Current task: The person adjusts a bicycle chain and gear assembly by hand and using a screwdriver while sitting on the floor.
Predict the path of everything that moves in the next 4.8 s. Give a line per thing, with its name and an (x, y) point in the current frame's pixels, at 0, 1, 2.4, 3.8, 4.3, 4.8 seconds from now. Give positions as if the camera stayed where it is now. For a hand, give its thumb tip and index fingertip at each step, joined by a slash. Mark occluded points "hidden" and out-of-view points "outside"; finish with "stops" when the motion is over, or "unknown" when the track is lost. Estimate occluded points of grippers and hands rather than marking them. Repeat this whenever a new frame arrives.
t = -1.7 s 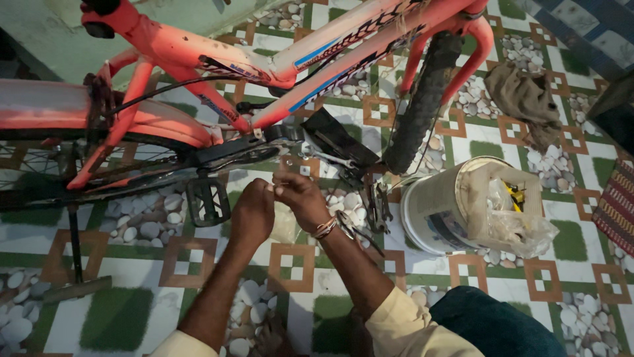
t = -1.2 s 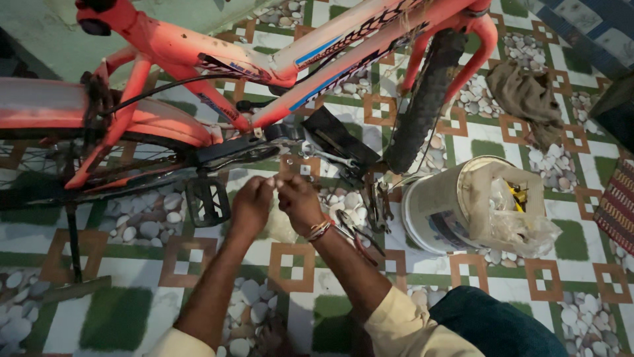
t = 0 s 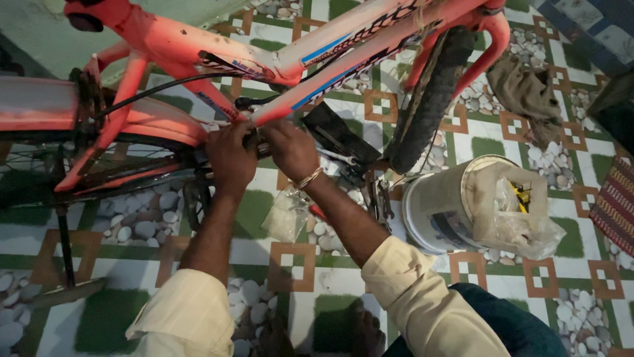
left hand: (253, 140)/(251, 126) (254, 144)/(255, 125) (288, 170)/(282, 158) (275, 197)/(278, 196) (277, 201)/(278, 199) (276, 207)/(274, 202)
right hand: (272, 141)/(263, 132) (273, 138)/(267, 126) (310, 158)/(303, 164) (284, 203)/(283, 201) stops

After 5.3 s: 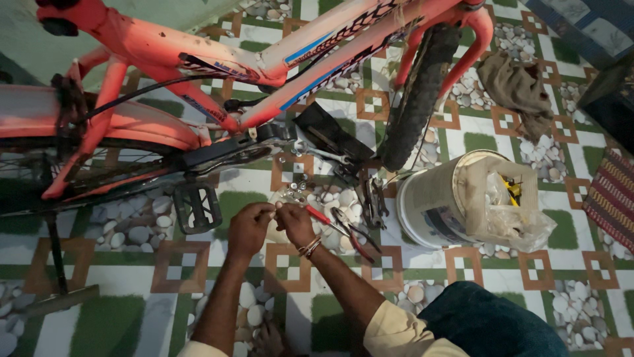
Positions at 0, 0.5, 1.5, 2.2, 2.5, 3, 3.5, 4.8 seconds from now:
left hand: (270, 212)/(270, 207) (267, 214)/(266, 209) (264, 217)/(265, 211) (266, 221)/(261, 219) (268, 223)/(263, 219) (268, 222)/(266, 220) (267, 220)/(263, 221) (257, 179)/(248, 160)
right hand: (279, 204)/(276, 218) (276, 208)/(274, 221) (274, 212)/(273, 216) (272, 215)/(271, 222) (273, 215)/(272, 223) (274, 214)/(272, 222) (275, 214)/(273, 222) (313, 208)/(322, 206)

